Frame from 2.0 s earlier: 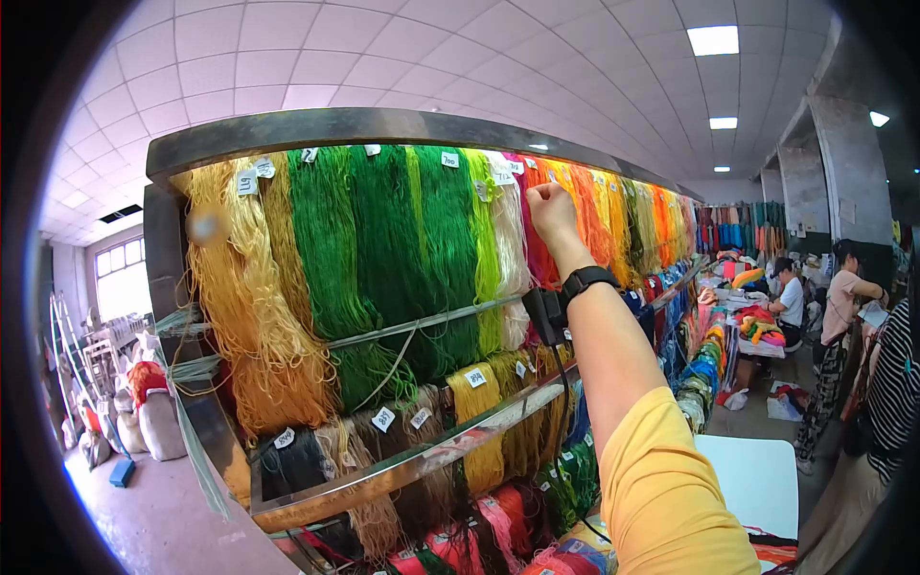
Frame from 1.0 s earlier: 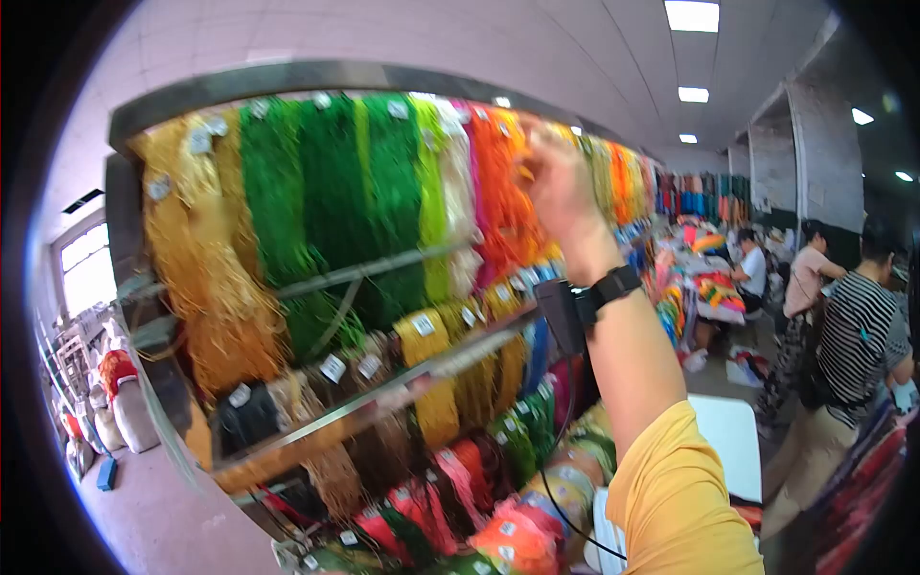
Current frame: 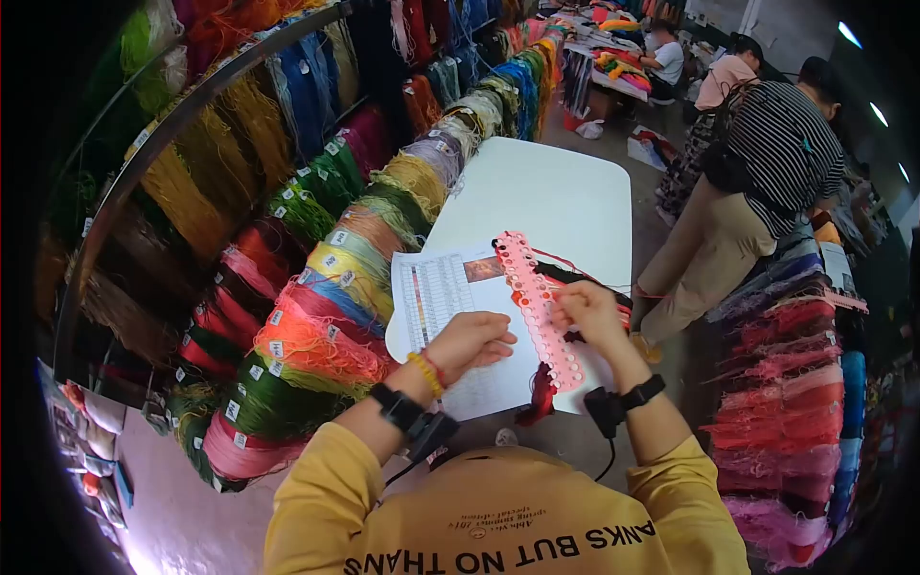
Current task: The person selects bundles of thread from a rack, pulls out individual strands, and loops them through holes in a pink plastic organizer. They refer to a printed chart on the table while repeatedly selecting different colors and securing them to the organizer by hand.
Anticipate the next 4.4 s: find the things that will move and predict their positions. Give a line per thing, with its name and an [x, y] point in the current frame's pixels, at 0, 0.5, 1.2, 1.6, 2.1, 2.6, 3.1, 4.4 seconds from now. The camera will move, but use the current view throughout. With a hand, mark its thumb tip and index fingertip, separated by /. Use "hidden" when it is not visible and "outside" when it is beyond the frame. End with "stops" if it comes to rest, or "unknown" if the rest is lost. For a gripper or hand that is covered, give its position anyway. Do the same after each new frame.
pink plastic thread organizer: [536, 309] [536, 309] [537, 305] [536, 307] [539, 307] [539, 311] [541, 314] [584, 315]
thin magenta thread strand: [572, 267] [566, 265] [555, 266] [552, 267] [549, 268] [543, 292] [469, 286] [481, 291]
left hand: [503, 325]/[509, 328] [527, 315]/[529, 317] [528, 302]/[529, 298] [528, 302]/[529, 300] [531, 301]/[531, 301] [528, 298]/[534, 301] [402, 256]/[407, 271] [424, 369]/[398, 353]
right hand: [568, 296]/[562, 294] [547, 302]/[548, 303] [539, 292]/[543, 290] [536, 296]/[539, 293] [540, 300]/[539, 296] [546, 303]/[548, 299] [539, 339]/[538, 297] [584, 363]/[612, 317]

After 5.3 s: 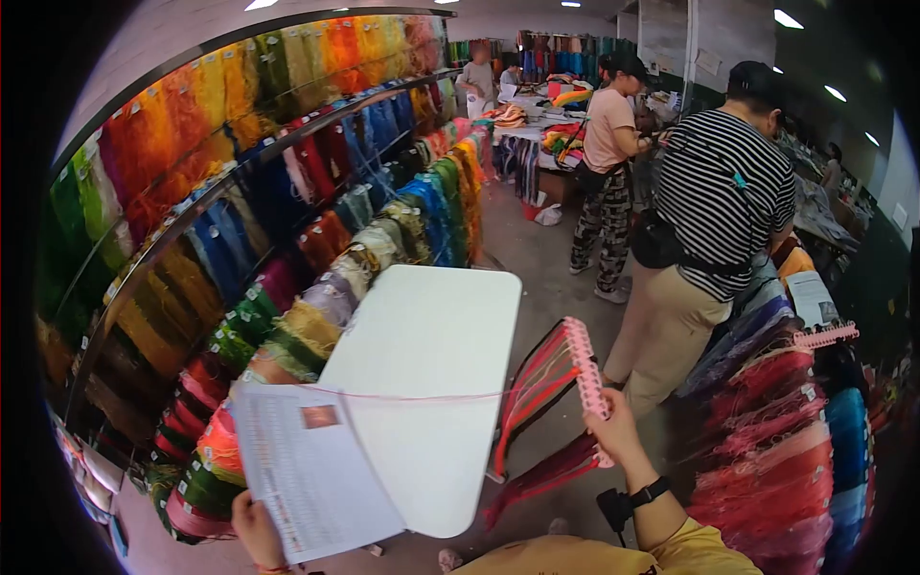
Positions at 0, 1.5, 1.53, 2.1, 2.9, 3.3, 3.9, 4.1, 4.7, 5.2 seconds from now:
pink plastic thread organizer: [591, 388] [574, 181] [573, 178] [574, 163] [497, 100] [441, 108] [411, 160] [392, 184] [369, 254] [381, 290]
printed paper color chart: [309, 467] [496, 181] [501, 177] [504, 153] [456, 120] [426, 121] [410, 190] [406, 228] [418, 290] [426, 287]
left hand: [257, 505]/[257, 493] [452, 204]/[452, 203] [456, 199]/[456, 198] [468, 170]/[468, 169] [433, 140]/[430, 142] [420, 148]/[414, 150] [431, 229]/[422, 235] [436, 274]/[427, 281] [442, 335]/[436, 344] [442, 328]/[435, 336]
right hand: [587, 415]/[602, 392] [580, 196]/[576, 196] [579, 193]/[575, 193] [580, 173]/[579, 176] [511, 114]/[507, 115] [475, 113]/[458, 118] [441, 153]/[420, 165] [419, 173]/[397, 187] [389, 249]/[369, 248] [398, 275]/[384, 274]

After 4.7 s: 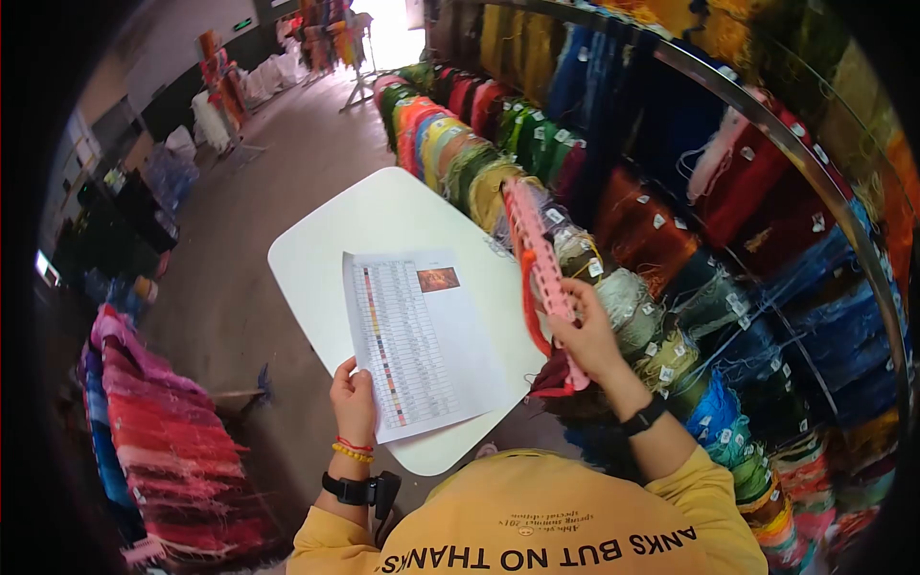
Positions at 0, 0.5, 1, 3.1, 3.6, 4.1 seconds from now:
pink plastic thread organizer: [545, 279] [490, 308] [499, 296] stops
printed paper color chart: [421, 341] [401, 350] [463, 298] stops
left hand: [368, 372]/[365, 358] [376, 376]/[369, 357] [396, 359]/[389, 344] unknown
right hand: [550, 323]/[563, 285] [520, 353]/[524, 324] [562, 367]/[563, 351] unknown

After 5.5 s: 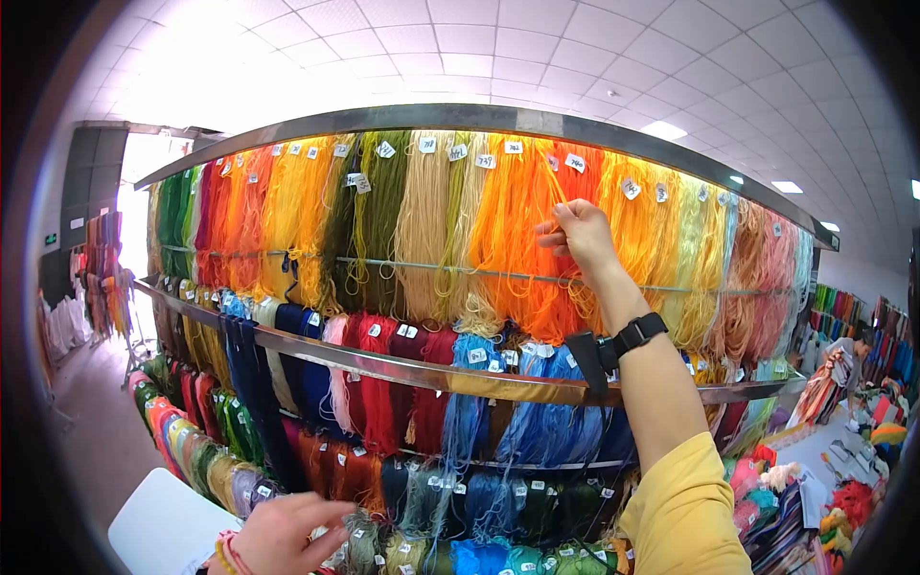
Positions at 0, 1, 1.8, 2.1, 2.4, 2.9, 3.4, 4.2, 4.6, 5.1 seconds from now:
bunch of orange thread strands: [555, 194] [491, 254] outside outside outside [180, 516] outside [344, 524] [326, 551] [325, 550]
left hand: [341, 537]/[350, 514] [492, 253]/[503, 259] unknown
right hand: [559, 204]/[555, 216] [485, 329]/[491, 328] [389, 383]/[387, 380] outside/[217, 566] outside [231, 552]/[231, 553] outside/[192, 540] [359, 393]/[360, 389] [269, 564]/[272, 565] [268, 568]/[271, 565]

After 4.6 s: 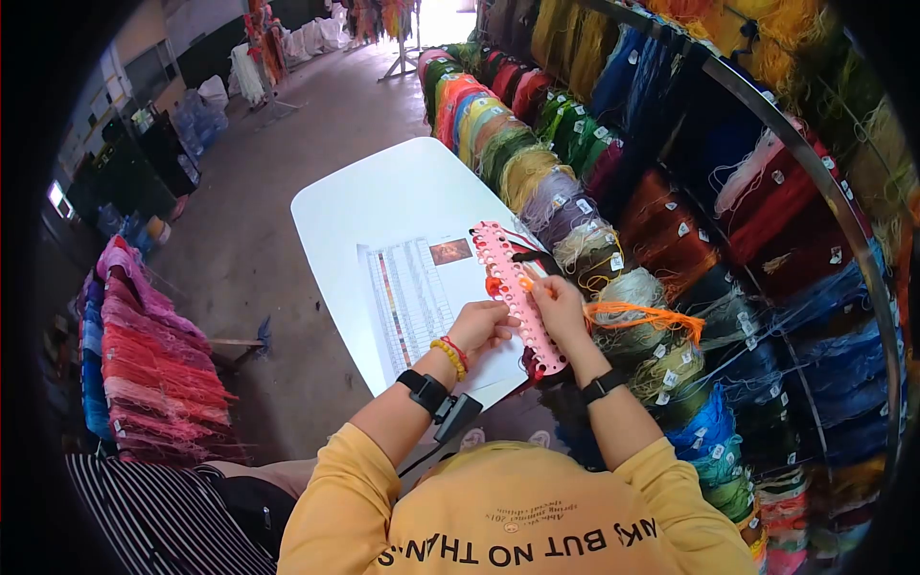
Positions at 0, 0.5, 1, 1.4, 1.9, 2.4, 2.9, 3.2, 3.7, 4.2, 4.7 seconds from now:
pink plastic thread organizer: [513, 295] [521, 296] [520, 295] [522, 296] [520, 298] [521, 296] [521, 290] [527, 287] [513, 275] stops
bunch of orange thread strands: [618, 309] [614, 307] [614, 307] [615, 308] [599, 306] [595, 305] [556, 313] [428, 321] [376, 305] [417, 297] [419, 298]
left hand: [508, 306]/[512, 309] [507, 299]/[510, 293] [510, 298]/[514, 294] [509, 298]/[513, 303] [490, 305]/[489, 305] [499, 295]/[516, 300] [423, 303]/[431, 320] [302, 313]/[303, 337] [273, 289]/[268, 288] [396, 325]/[393, 311] [391, 329]/[388, 314]
right hand: [537, 284]/[536, 287] [532, 289]/[536, 287] [525, 291]/[530, 287] [528, 295]/[530, 288] [533, 307]/[533, 301] [533, 312]/[535, 302] [525, 326]/[539, 292] [529, 322]/[547, 285] [514, 305]/[528, 268] [522, 309]/[526, 286] [524, 313]/[522, 306]

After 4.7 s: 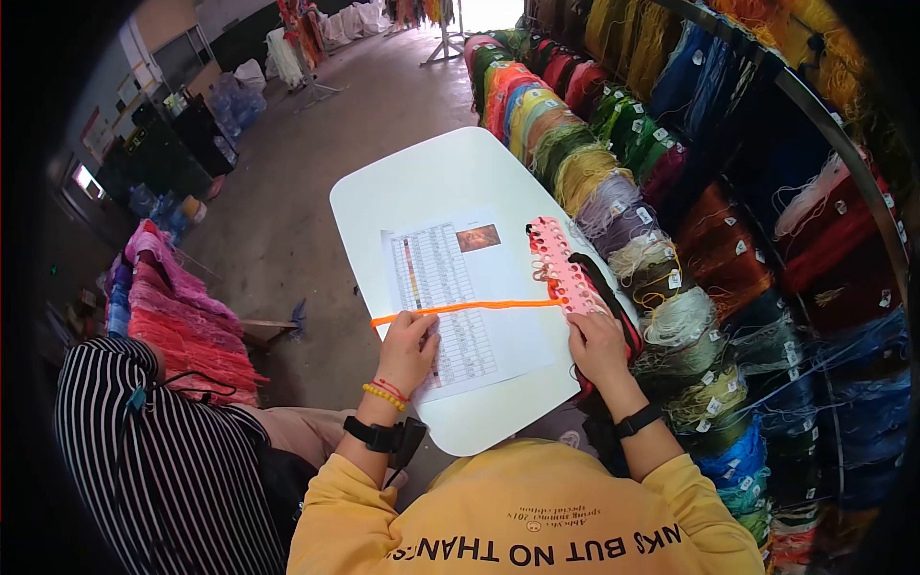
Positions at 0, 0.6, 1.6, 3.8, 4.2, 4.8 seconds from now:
pink plastic thread organizer: [566, 280] [567, 281] [563, 277] [582, 295] stops
bunch of orange thread strands: [466, 305] [475, 305] [485, 308] hidden hidden [470, 296]
left hand: [434, 337]/[432, 320] [418, 322]/[415, 313] [414, 318]/[412, 305] unknown

